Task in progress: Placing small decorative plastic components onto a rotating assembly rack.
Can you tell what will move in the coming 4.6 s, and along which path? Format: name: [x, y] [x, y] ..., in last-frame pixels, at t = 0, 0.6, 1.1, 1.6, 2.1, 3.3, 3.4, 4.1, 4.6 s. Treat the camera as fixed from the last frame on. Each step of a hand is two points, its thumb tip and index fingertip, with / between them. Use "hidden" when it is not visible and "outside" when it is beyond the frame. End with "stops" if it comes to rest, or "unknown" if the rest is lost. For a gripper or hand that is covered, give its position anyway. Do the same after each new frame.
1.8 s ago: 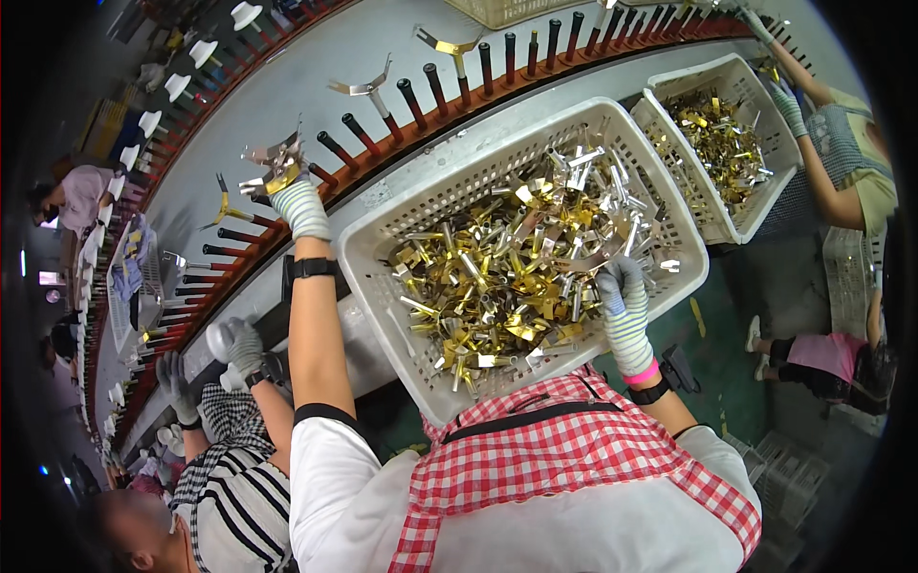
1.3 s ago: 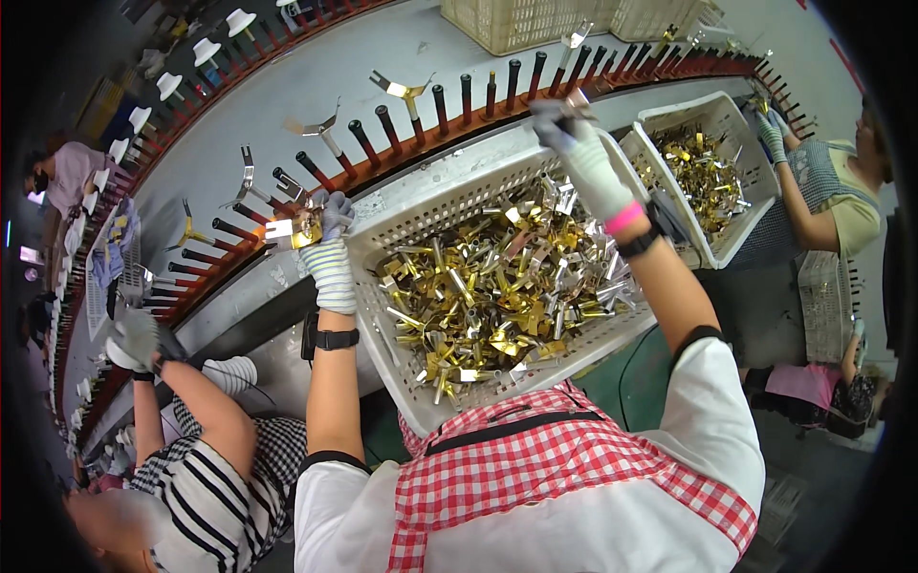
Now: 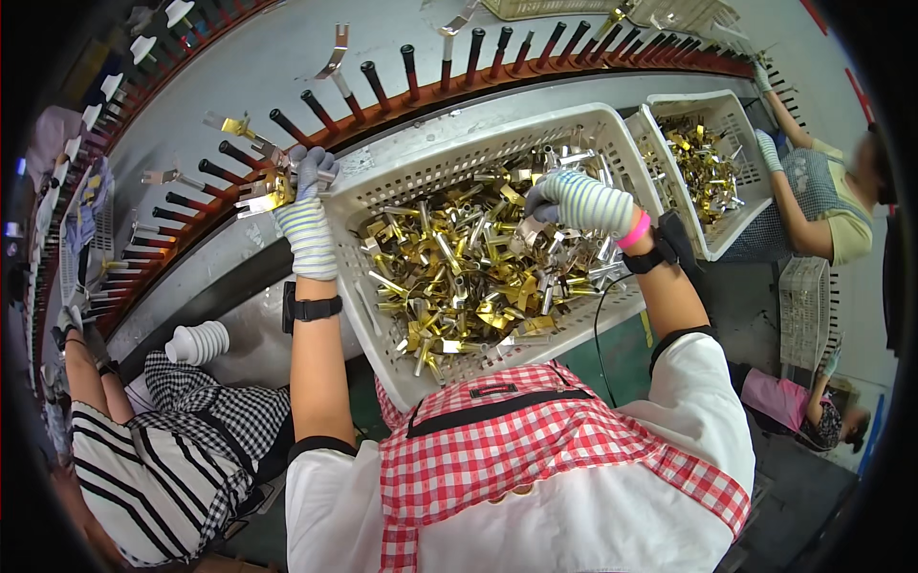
bunch of silver and gold forked pieces: [273, 191] [273, 187] [279, 174] [307, 73] [343, 144] [442, 222] [440, 223] [261, 108] [249, 126]
gold forked piece: hidden hidden hidden [567, 209] [589, 190] [514, 190] [513, 192] [562, 189] [567, 197]
left hand: [311, 158]/[303, 149] [313, 153]/[306, 144] [318, 148]/[313, 138] [308, 62]/[323, 46] [382, 133]/[382, 120] [485, 242]/[475, 211] [484, 246]/[474, 213] [325, 83]/[324, 65] [282, 112]/[271, 110]
right hand: [544, 217]/[533, 210] [535, 220]/[528, 215] [576, 227]/[557, 217] [615, 192]/[608, 173] [605, 197]/[592, 185] [515, 238]/[519, 214] [514, 238]/[518, 211] [535, 226]/[530, 196] [542, 227]/[539, 202]

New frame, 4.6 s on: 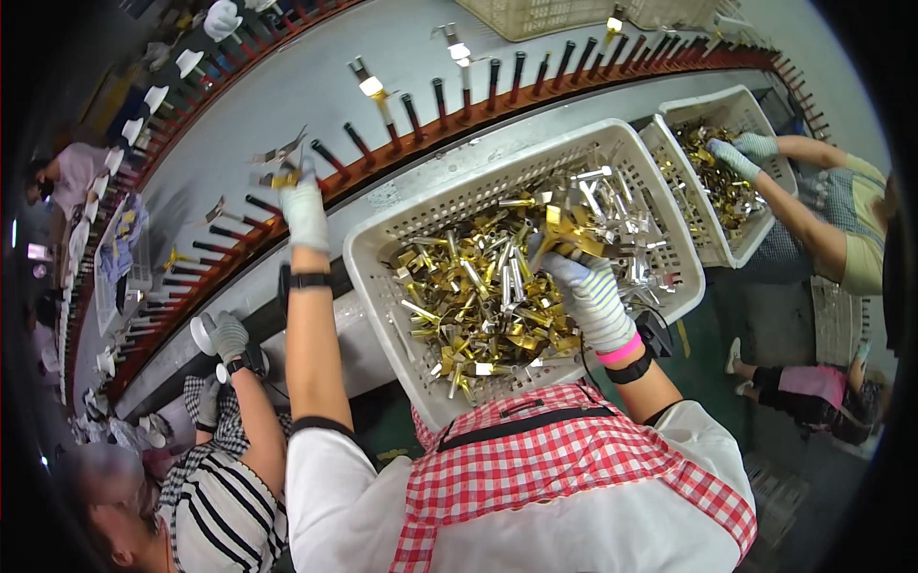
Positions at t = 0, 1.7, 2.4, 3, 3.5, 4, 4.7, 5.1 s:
gold forked piece: [571, 233] [640, 205] [628, 87] [486, 49] [429, 81] stops
bunch of gold forked pieces: hidden [345, 116] [321, 196] [352, 189] stops
left hand: [313, 156]/[302, 154] [344, 114]/[345, 104] [344, 189]/[333, 177] [369, 200]/[358, 185] [369, 199]/[358, 186] [366, 202]/[354, 194] [371, 199]/[359, 189] [371, 199]/[360, 189]
right hand: [553, 260]/[550, 236] [599, 218]/[583, 208] [590, 83]/[586, 72] [480, 90]/[488, 83] [507, 266]/[485, 263] [486, 274]/[470, 276] [501, 281]/[481, 279] [496, 291]/[463, 289]

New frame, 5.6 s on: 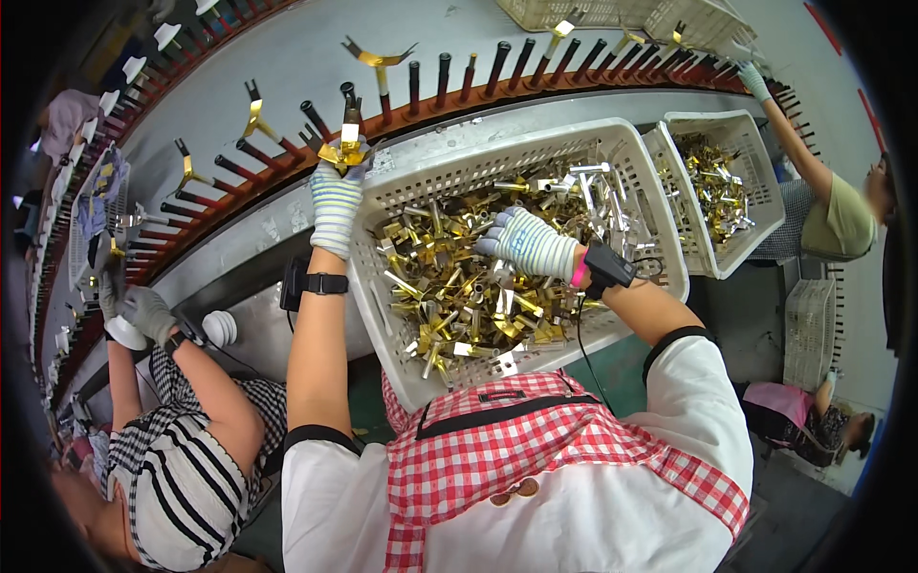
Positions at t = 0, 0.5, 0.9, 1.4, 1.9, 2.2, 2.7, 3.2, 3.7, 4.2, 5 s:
bunch of gold forked pieces: [343, 150] [443, 206] [384, 142] [259, 106] [347, 153] [382, 144] [365, 151] [368, 158] [370, 151] [368, 157] [361, 156]
small bunch of metallic forked pieces: hidden [534, 179] [576, 165] [628, 189] [653, 69] [644, 28] [548, 21] hidden hidden hidden hidden
bunch of silver forked pieces: hidden hidden hidden hidden hidden hidden hidden [546, 192] [575, 182] [617, 128] [571, 23]
left hand: [366, 160]/[355, 139] [481, 219]/[477, 190] [416, 148]/[407, 127] [289, 99]/[280, 88] [362, 143]/[366, 132] [393, 151]/[395, 132] [381, 152]/[383, 141] [373, 161]/[379, 146] [375, 159]/[381, 143] [382, 157]/[385, 144] [368, 165]/[369, 150]
right hand: [503, 250]/[487, 244] [512, 213]/[507, 207] [545, 195]/[552, 180] [594, 200]/[593, 176] [624, 71]/[626, 70] [610, 25]/[611, 25] [529, 39]/[534, 38] [553, 203]/[548, 191] [589, 187]/[590, 168] [610, 160]/[591, 136] [566, 48]/[562, 43]

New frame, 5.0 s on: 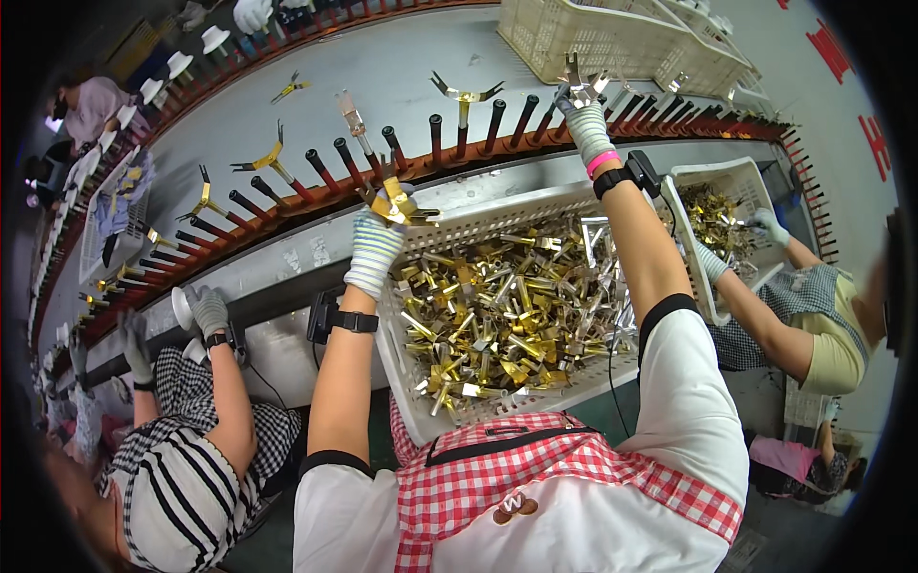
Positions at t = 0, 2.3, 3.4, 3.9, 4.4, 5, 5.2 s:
bunch of silver forked pieces: [579, 86] [562, 92] [572, 144] [614, 124] [606, 89] hidden hidden
left hand: [399, 211]/[400, 198] [395, 215]/[395, 200] [420, 204]/[420, 185] [406, 212]/[405, 190] stops
right hand: [575, 109]/[571, 105] [537, 100]/[547, 98] [568, 131]/[555, 130] [582, 118]/[578, 120] [582, 98]/[586, 99] [575, 224]/[585, 210] [581, 236]/[581, 217]

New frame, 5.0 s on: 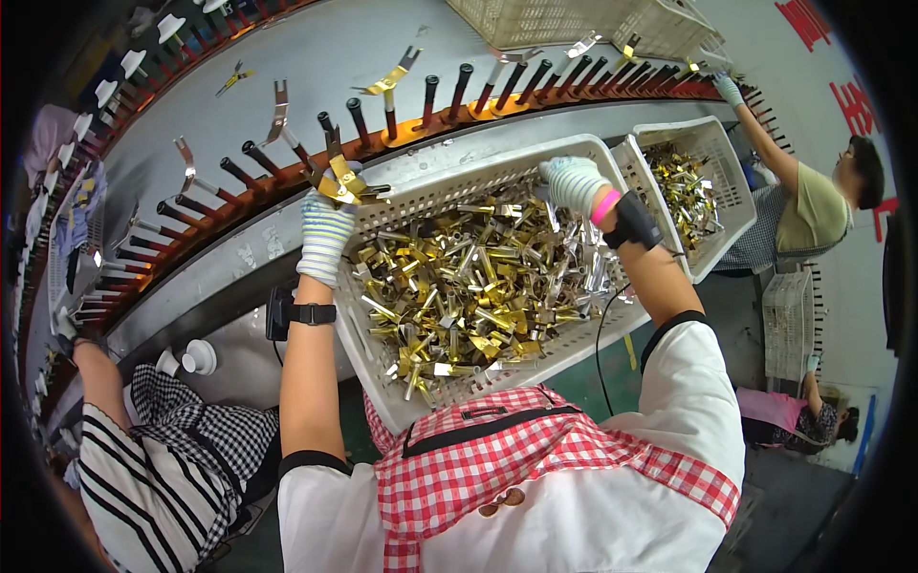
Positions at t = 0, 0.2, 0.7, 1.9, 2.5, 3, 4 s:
bunch of gold forked pieces: [341, 182] [349, 178] [348, 183] [345, 178] [410, 186] [390, 70] [410, 84]
left hand: [352, 192]/[346, 173] [357, 189]/[354, 170] [354, 190]/[355, 173] [359, 186]/[357, 163] [450, 187]/[454, 181] [431, 70]/[432, 56] [468, 97]/[461, 84]
right hand: [541, 189]/[550, 174] [547, 201]/[547, 181] [576, 204]/[562, 189] [587, 203]/[584, 191] [586, 244]/[576, 231] [577, 274]/[559, 259] [612, 231]/[607, 203]

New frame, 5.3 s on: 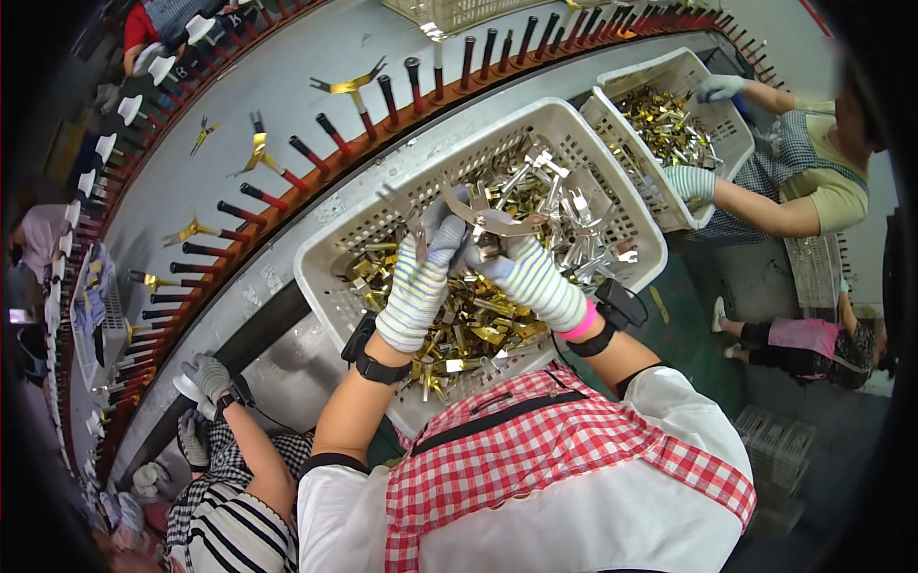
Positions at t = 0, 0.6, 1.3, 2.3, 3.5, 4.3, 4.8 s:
bunch of silver forked pieces: [480, 222] [442, 254] [400, 237] [230, 178] [246, 238] [274, 156] [293, 104]
left hand: [462, 227]/[465, 198] [449, 252]/[442, 227] [437, 246]/[441, 232] [261, 173]/[255, 178] [274, 213]/[264, 203] [288, 145]/[309, 130] [327, 102]/[320, 106]
right hand: [470, 256]/[460, 228] [483, 263]/[474, 206] [582, 233]/[584, 202] [595, 222]/[587, 206] [576, 234]/[561, 209] [583, 240]/[573, 235] [594, 245]/[590, 233]

